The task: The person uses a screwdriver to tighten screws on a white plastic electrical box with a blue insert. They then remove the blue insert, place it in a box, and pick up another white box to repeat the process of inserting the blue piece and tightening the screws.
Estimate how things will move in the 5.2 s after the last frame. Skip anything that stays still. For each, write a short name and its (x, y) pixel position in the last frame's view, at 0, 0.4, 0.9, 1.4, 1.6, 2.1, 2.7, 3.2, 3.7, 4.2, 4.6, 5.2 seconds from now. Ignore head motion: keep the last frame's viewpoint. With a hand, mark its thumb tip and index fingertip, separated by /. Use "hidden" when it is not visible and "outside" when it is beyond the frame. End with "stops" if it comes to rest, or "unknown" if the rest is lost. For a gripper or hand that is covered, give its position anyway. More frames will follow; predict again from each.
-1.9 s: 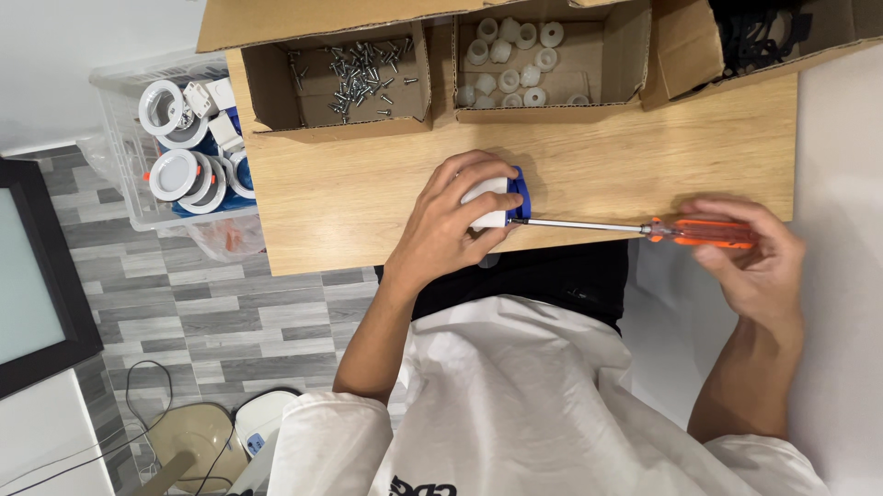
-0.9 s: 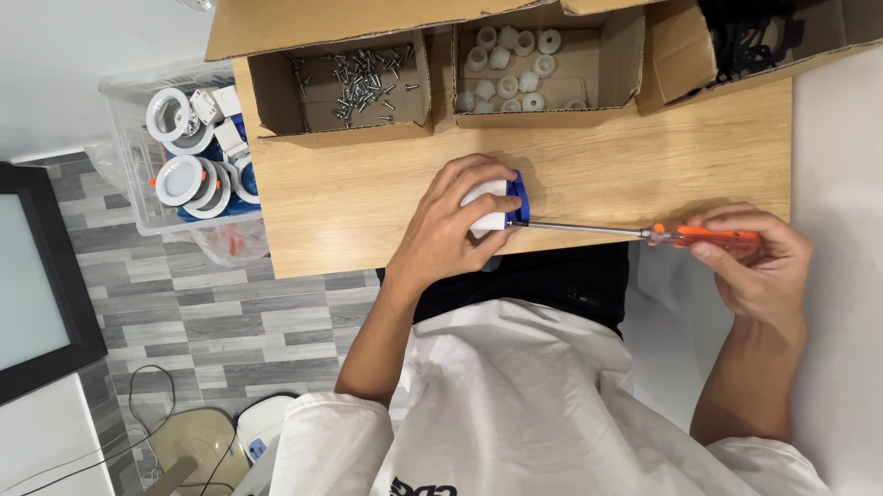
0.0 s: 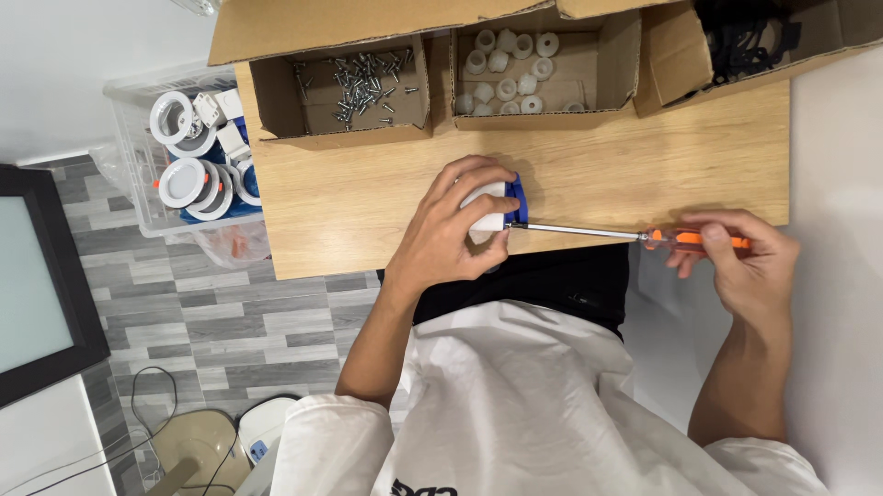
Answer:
orange-handled screwdriver: (643, 237) (643, 236) (642, 240) (645, 238) (644, 240) (657, 242) (672, 229) (647, 177) (624, 169) (611, 166) stops
blue socket insert with flip lid and black back: (516, 201) (516, 203) (516, 203) (515, 203) (515, 203) (514, 205) (514, 202) (514, 202) (517, 203) (497, 218) (480, 220) (470, 227)
small metal screw: (509, 225) (508, 226) (508, 226) (508, 226) (508, 226) (510, 224) (459, 191) hidden hidden hidden hidden hidden
left hand: (502, 226)/(514, 209) (500, 226)/(513, 208) (506, 225)/(514, 211) (505, 224)/(512, 211) (504, 225)/(513, 211) (513, 220)/(511, 212) (458, 199)/(456, 198) (346, 97)/(328, 115) (536, 246)/(533, 162) (526, 252)/(513, 198) (503, 246)/(505, 202) (499, 261)/(490, 217)
right hand: (707, 225)/(687, 221) (689, 253)/(704, 234) (691, 242)/(688, 231) (714, 252)/(694, 218) (695, 241)/(694, 230) (701, 275)/(725, 254) (718, 255)/(748, 237) (680, 198)/(707, 184) (647, 180)/(662, 172) (641, 184)/(661, 178) (647, 189)/(660, 179) (638, 189)/(666, 166)

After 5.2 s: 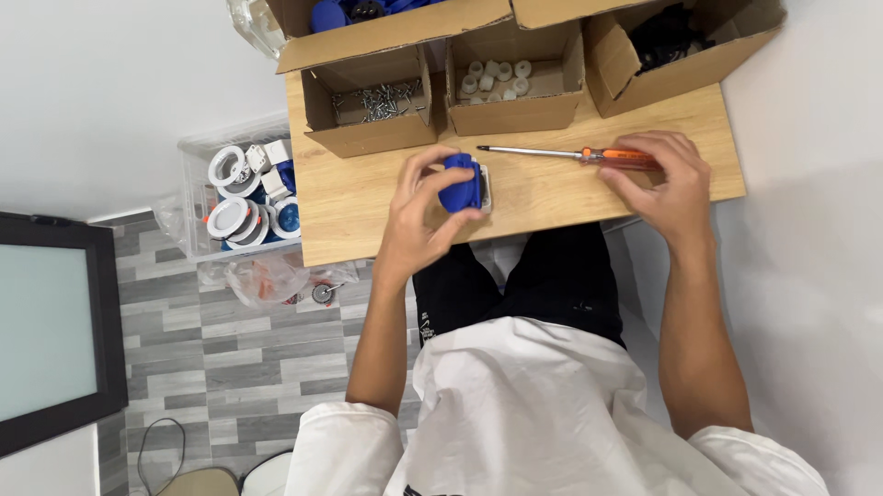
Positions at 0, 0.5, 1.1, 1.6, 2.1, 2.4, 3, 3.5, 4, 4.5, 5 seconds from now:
orange-handled screwdriver: (575, 154) (574, 154) (574, 154) (574, 154) (574, 154) (569, 152) (562, 210) (522, 258) (527, 254) (513, 283) (521, 277)
blue socket insert with flip lid and black back: (459, 185) (491, 224) (482, 227) (397, 220) (426, 224) (448, 230) (457, 222) (446, 217) (452, 214) (453, 208) (458, 203)
black rubber gasket: hidden (497, 228) (500, 231) (677, 135) hidden hidden hidden hidden hidden hidden hidden
left hand: (483, 211)/(473, 171) (478, 252)/(484, 210) (476, 259)/(480, 211) (358, 222)/(389, 197) (388, 211)/(427, 202) (406, 210)/(449, 201) (426, 211)/(464, 195) (411, 203)/(450, 191) (423, 202)/(458, 193) (425, 187)/(461, 181) (426, 180)/(466, 177)
right hand: (599, 167)/(617, 145) (526, 206)/(521, 185) (522, 212)/(517, 210) (700, 128)/(700, 131) (625, 109)/(618, 106) (549, 154)/(548, 138) (561, 219)/(548, 200) (531, 267)/(510, 244) (537, 260)/(516, 238) (524, 286)/(501, 257) (531, 282)/(505, 255)

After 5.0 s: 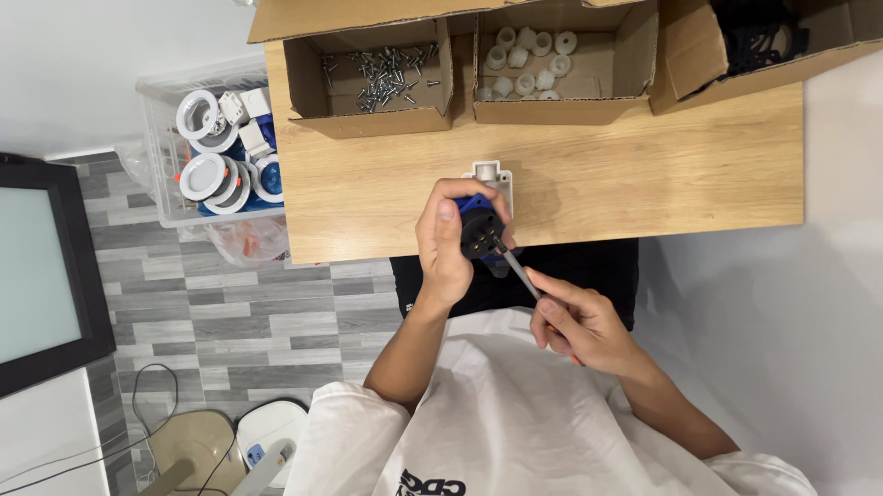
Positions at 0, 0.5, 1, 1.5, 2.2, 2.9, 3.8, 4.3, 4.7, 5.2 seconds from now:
orange-handled screwdriver: (539, 299) (543, 303) (542, 306) (535, 309) (538, 306) (538, 315) (633, 186) (630, 179) stops
blue socket insert with flip lid and black back: (480, 229) (493, 234) (507, 228) (487, 228) (500, 233) (496, 240) (442, 243) (490, 248) (507, 235) (530, 254)
left hand: (444, 202)/(491, 197) (458, 199)/(507, 195) (480, 200)/(520, 191) (449, 191)/(503, 187) (465, 199)/(512, 194) (460, 215)/(507, 199) (407, 261)/(451, 216) (482, 288)/(485, 215) (479, 246)/(522, 183) (494, 240)/(551, 197)
right hand: (550, 305)/(524, 274) (552, 309)/(527, 280) (554, 313)/(534, 278) (544, 314)/(521, 285) (546, 310)/(524, 281) (549, 318)/(526, 291) (638, 181)/(603, 171) (629, 176)/(606, 165) (614, 182)/(613, 164) (525, 285)/(536, 233)

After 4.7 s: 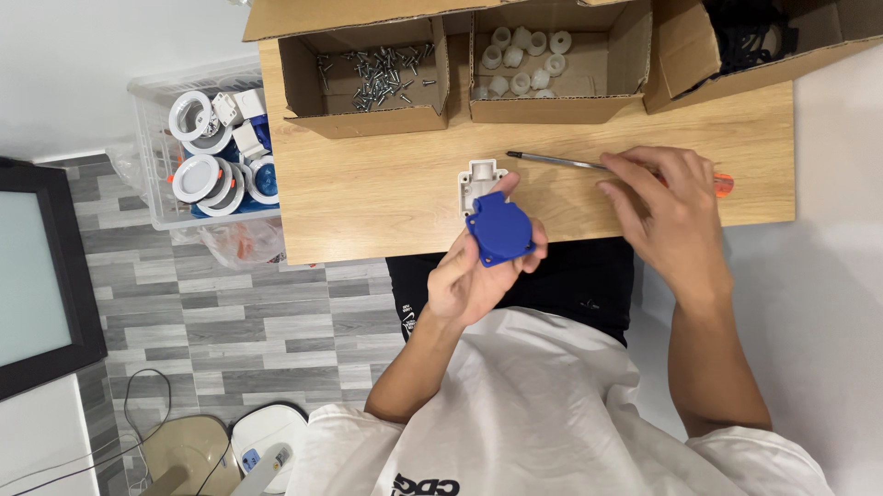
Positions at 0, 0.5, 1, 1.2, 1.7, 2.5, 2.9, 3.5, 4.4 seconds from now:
blue socket insert with flip lid and black back: (501, 230) (524, 249) (523, 254) (523, 255) (521, 258) (525, 261) (533, 261) (529, 263) (540, 259)
left hand: (472, 241)/(515, 179) (488, 236)/(544, 193) (481, 232)/(547, 201) (477, 231)/(548, 201) (476, 237)/(545, 206) (475, 230)/(532, 226) (501, 238)/(555, 248) (485, 229)/(536, 235) (550, 294)/(533, 208)
right hand: (606, 178)/(605, 159) (519, 280)/(530, 227) (521, 274)/(527, 235) (521, 275)/(527, 236) (517, 277)/(524, 242) (524, 297)/(530, 243) (586, 198)/(556, 206) (533, 302)/(524, 229) (561, 288)/(570, 221)

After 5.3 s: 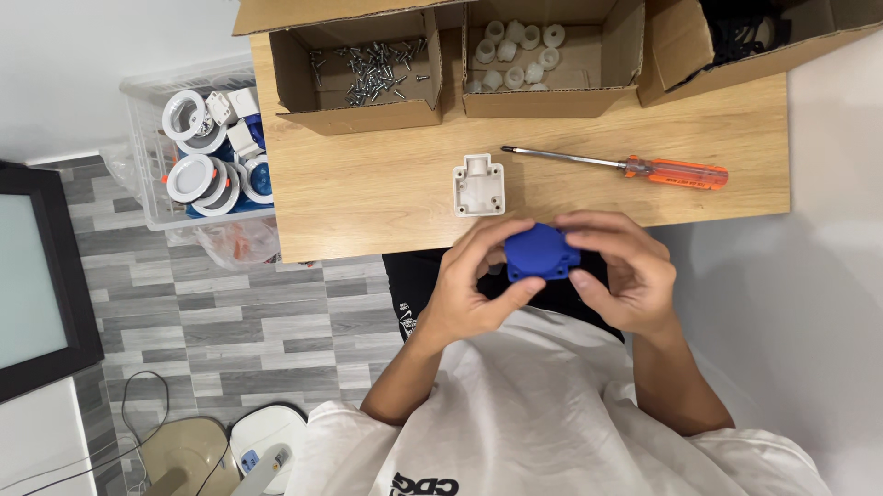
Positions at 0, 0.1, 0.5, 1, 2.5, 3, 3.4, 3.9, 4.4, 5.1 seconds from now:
left hand: (538, 282)/(525, 221) (544, 283)/(527, 222) (543, 285)/(523, 213) (544, 280)/(530, 221) (554, 274)/(533, 222) (547, 283)/(526, 222) (551, 277)/(523, 217) (549, 282)/(528, 224) (550, 283)/(523, 217) (543, 276)/(531, 244)
right hand: (567, 270)/(567, 232) (576, 276)/(572, 213) (569, 262)/(574, 223) (574, 282)/(577, 217) (565, 263)/(570, 229) (563, 282)/(570, 240) (576, 260)/(577, 225) (574, 270)/(573, 234) (569, 272)/(574, 232) (565, 274)/(567, 224)

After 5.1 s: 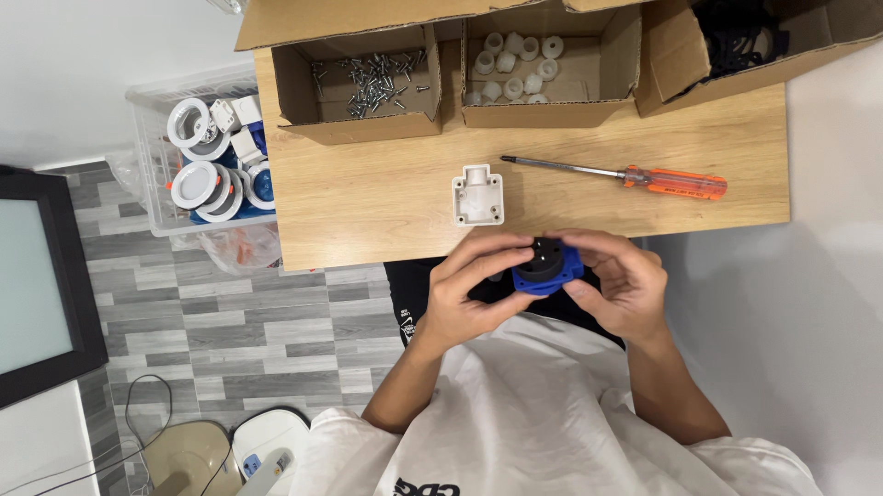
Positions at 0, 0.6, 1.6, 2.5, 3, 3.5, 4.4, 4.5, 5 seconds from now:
white plastic electrical box: (477, 197) (477, 197) (477, 197) (477, 197) (477, 197) (477, 197) (481, 202) (487, 209) (525, 243)
blue socket insert with flip lid and black back: (546, 266) (540, 273) (537, 272) (537, 263) (509, 154) outside hidden hidden hidden
left hand: (544, 285)/(532, 253) (544, 306)/(525, 246) (533, 292)/(522, 260) (534, 297)/(525, 253) (502, 196)/(495, 146) outside (510, 227)/(476, 160) (516, 234)/(484, 169) (544, 288)/(514, 208)
right hand: (565, 282)/(567, 232) (564, 297)/(573, 263) (555, 284)/(555, 235) (540, 287)/(552, 242) (546, 264)/(574, 218) (550, 277)/(565, 240) (533, 256)/(541, 213) (535, 251)/(544, 205) (562, 258)/(553, 188)

